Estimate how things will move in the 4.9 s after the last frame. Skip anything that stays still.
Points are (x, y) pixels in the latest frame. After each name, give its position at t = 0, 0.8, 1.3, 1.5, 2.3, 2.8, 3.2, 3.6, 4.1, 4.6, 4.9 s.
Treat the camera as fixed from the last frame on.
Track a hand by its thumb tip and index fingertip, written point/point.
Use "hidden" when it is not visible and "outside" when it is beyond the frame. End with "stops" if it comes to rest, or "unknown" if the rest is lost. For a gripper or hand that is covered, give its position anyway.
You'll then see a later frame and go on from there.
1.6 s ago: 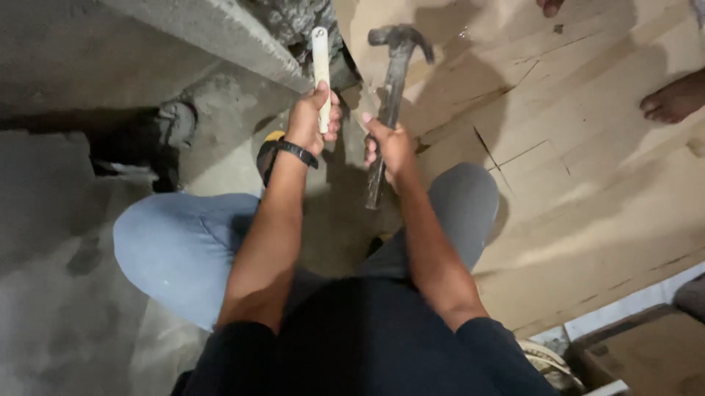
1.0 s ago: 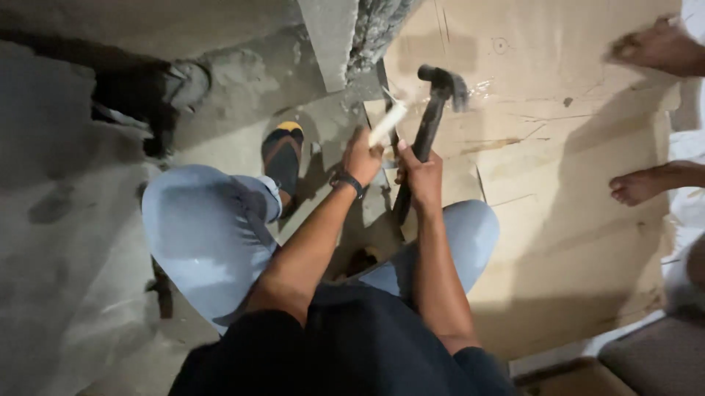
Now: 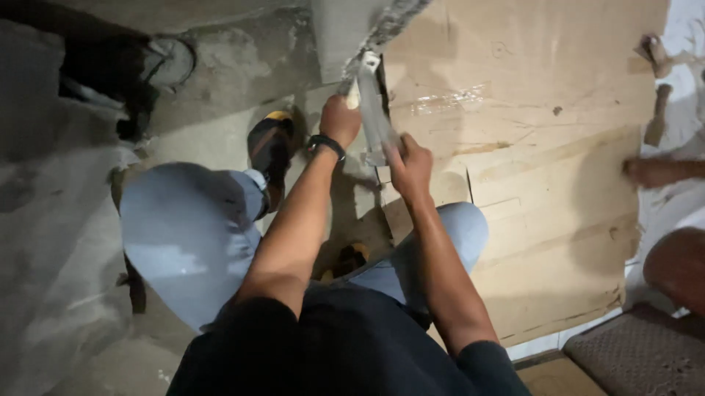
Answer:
claw hammer: (380, 126) (430, 129) (435, 120) (449, 128) (361, 139) (462, 141) (446, 144) (426, 145) (422, 148) (424, 141) (406, 128)
white-handled chisel tool: (355, 95) (377, 102) (366, 92) (339, 99) (323, 74) (365, 95) (362, 77) stops
left hand: (360, 102)/(355, 109) (378, 116)/(368, 110) (373, 107)/(354, 100) (352, 100)/(334, 99) (315, 89)/(315, 85) (360, 116)/(355, 105) (364, 94)/(357, 91) (361, 96)/(352, 92) (364, 99)/(354, 92) (363, 93)/(355, 94) (366, 92)/(349, 89)
right hand: (385, 147)/(397, 152) (434, 132)/(408, 152) (424, 130)/(408, 149) (412, 139)/(412, 154) (372, 160)/(389, 156) (429, 154)/(429, 167) (416, 159)/(420, 169) (400, 161)/(406, 172) (396, 158)/(403, 173) (394, 154)/(400, 160) (386, 140)/(375, 159)

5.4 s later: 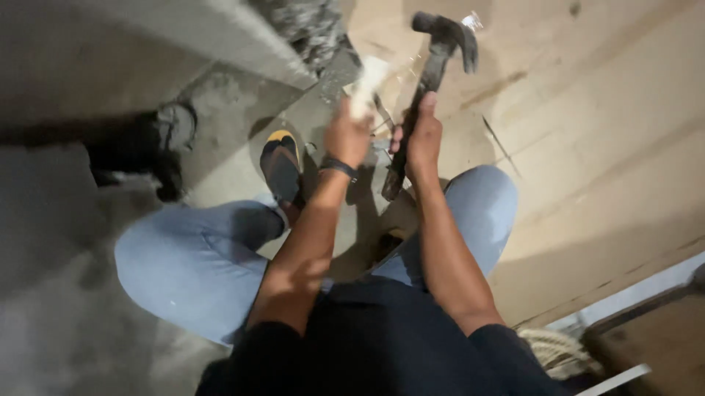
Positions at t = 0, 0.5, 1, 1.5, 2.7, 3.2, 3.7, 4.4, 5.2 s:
claw hammer: (423, 97) (440, 97) (412, 96) (381, 114) (388, 93) (368, 110) (354, 119) (361, 137) (330, 130)
white-handled chisel tool: (365, 90) (332, 75) (336, 73) (328, 65) (308, 147) (317, 145) (302, 147) (236, 142) (217, 102)
left hand: (371, 118)/(355, 107) (338, 90)/(333, 99) (339, 89)/(337, 100) (327, 82)/(331, 94) (318, 155)/(308, 161) (322, 156)/(317, 158) (310, 161)/(311, 162) (207, 175)/(186, 155) (213, 124)/(196, 112)
right hand: (437, 96)/(402, 124) (457, 96)/(415, 120) (426, 98)/(385, 120) (397, 93)/(367, 133) (376, 95)/(368, 123) (352, 105)/(355, 127) (336, 125)/(339, 143) (353, 121)/(350, 139) (326, 109)/(329, 117)

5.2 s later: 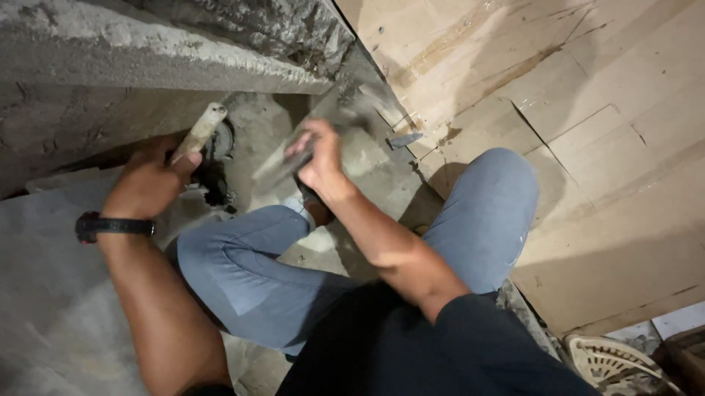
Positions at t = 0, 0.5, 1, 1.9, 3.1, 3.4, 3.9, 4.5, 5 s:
claw hammer: (314, 141) (311, 141) (308, 142) (315, 133) (378, 134) (395, 128) (396, 126) (387, 123) (385, 129)
white-handled chisel tool: (196, 136) (197, 123) (206, 124) (216, 130) (295, 92) (324, 116) (309, 97) (384, 160) (363, 153)
left hand: (192, 158)/(182, 148) (189, 148)/(178, 144) (199, 147)/(190, 152) (208, 154)/(198, 160) (307, 114)/(311, 116) (334, 144)/(326, 140) (317, 122)/(305, 116) (386, 166)/(381, 164) (367, 160)/(362, 163)
right hand: (306, 121)/(310, 129) (305, 124)/(311, 131) (301, 130)/(296, 135) (300, 133)/(297, 138) (362, 143)/(369, 149) (381, 133)/(386, 140) (382, 129)/(385, 137) (372, 131)/(376, 140) (368, 133)/(373, 143)

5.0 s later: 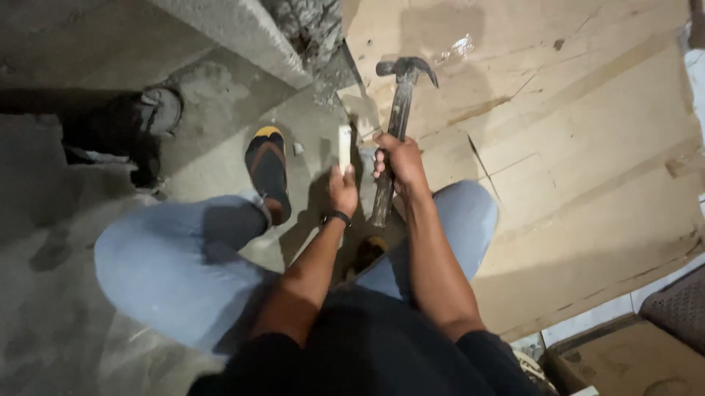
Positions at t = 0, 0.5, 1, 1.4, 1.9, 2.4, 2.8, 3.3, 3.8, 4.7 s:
claw hammer: (395, 132) (350, 141) (304, 135) (296, 145) (304, 133) (310, 131) (332, 124) (424, 156) (383, 143) (346, 130)
white-handled chisel tool: (345, 152) (348, 161) (352, 172) (361, 174) (362, 183) (359, 179) (345, 146) (322, 93) (338, 98) (327, 114)
left hand: (349, 159)/(341, 161) (336, 210)/(308, 173) (344, 203)/(313, 170) (316, 226)/(283, 194) (293, 228)/(271, 207) (355, 170)/(348, 160) (348, 169)/(345, 165) (330, 113)/(320, 109) (337, 117)/(330, 108) (331, 114)/(329, 119)
right hand: (378, 132)/(380, 143) (369, 112)/(352, 135) (326, 99)/(303, 125) (325, 105)/(299, 128) (331, 93)/(305, 117) (332, 95)/(306, 120) (338, 100)/(333, 125) (414, 142)/(419, 140) (373, 155)/(379, 161) (354, 131)/(353, 157)

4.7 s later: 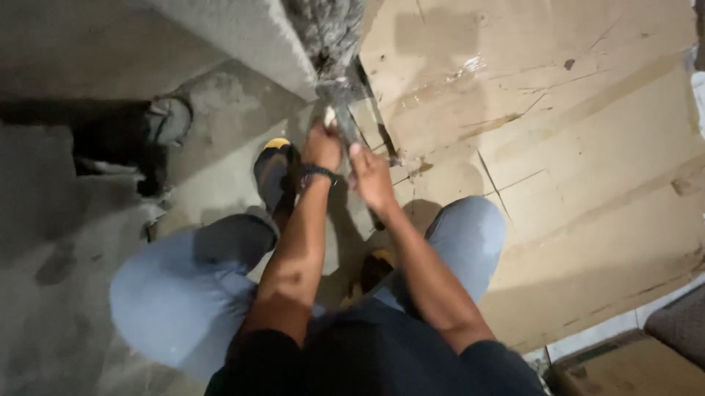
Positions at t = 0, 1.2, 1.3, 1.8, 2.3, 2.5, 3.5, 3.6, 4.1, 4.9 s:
claw hammer: (350, 134) (401, 115) (391, 119) (379, 129) (392, 123) (421, 115) (408, 115) (429, 100) (415, 100) (435, 108)
white-handled chisel tool: (329, 117) (353, 84) (354, 80) (348, 92) (348, 79) (383, 118) (360, 75) stops
left hand: (334, 117)/(331, 121) (354, 102)/(348, 103) (355, 102)/(348, 102) (350, 104)/(345, 103) (348, 102)/(350, 106) (378, 131)/(377, 127) (361, 95)/(356, 97) (361, 95)/(356, 97) (360, 92)/(356, 95) (358, 97)/(357, 101)
right hand: (359, 136)/(356, 161) (403, 123)/(381, 150) (395, 118)/(380, 145) (388, 123)/(368, 153) (379, 121)/(377, 142) (398, 116)/(401, 126) (423, 106)/(391, 136) (436, 109)/(394, 135) (428, 110)/(390, 135) (436, 118)/(400, 135)

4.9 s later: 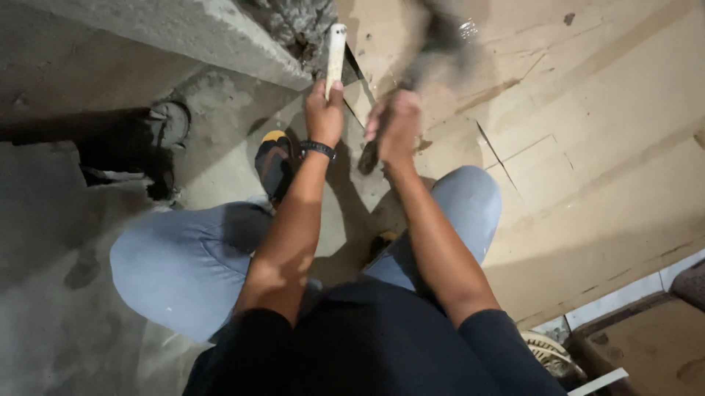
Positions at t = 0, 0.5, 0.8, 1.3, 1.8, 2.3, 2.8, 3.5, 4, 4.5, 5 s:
claw hammer: (405, 88) (366, 122) (381, 136) (409, 131) (413, 130) (378, 120) (379, 101) (369, 106) (366, 98) (369, 130) (414, 128)
white-handled chisel tool: (335, 64) (326, 77) (329, 80) (328, 70) (338, 64) (323, 79) (322, 72) (328, 72) (325, 58) (335, 68) (330, 67)
left hand: (336, 91)/(337, 95) (334, 96)/(329, 93) (336, 106)/(325, 95) (334, 94)/(334, 102) (347, 91)/(345, 100) (325, 96)/(327, 107) (329, 89)/(327, 102) (333, 89)/(331, 103) (331, 89)/(333, 104) (348, 93)/(345, 99) (347, 96)/(339, 95)
right hand: (406, 98)/(376, 121) (366, 104)/(358, 138) (371, 120)/(370, 147) (396, 119)/(398, 129) (396, 126)/(395, 135) (363, 120)/(368, 138) (389, 99)/(366, 128) (375, 98)/(365, 129) (364, 95)/(357, 129) (367, 113)/(360, 145) (407, 110)/(406, 129)

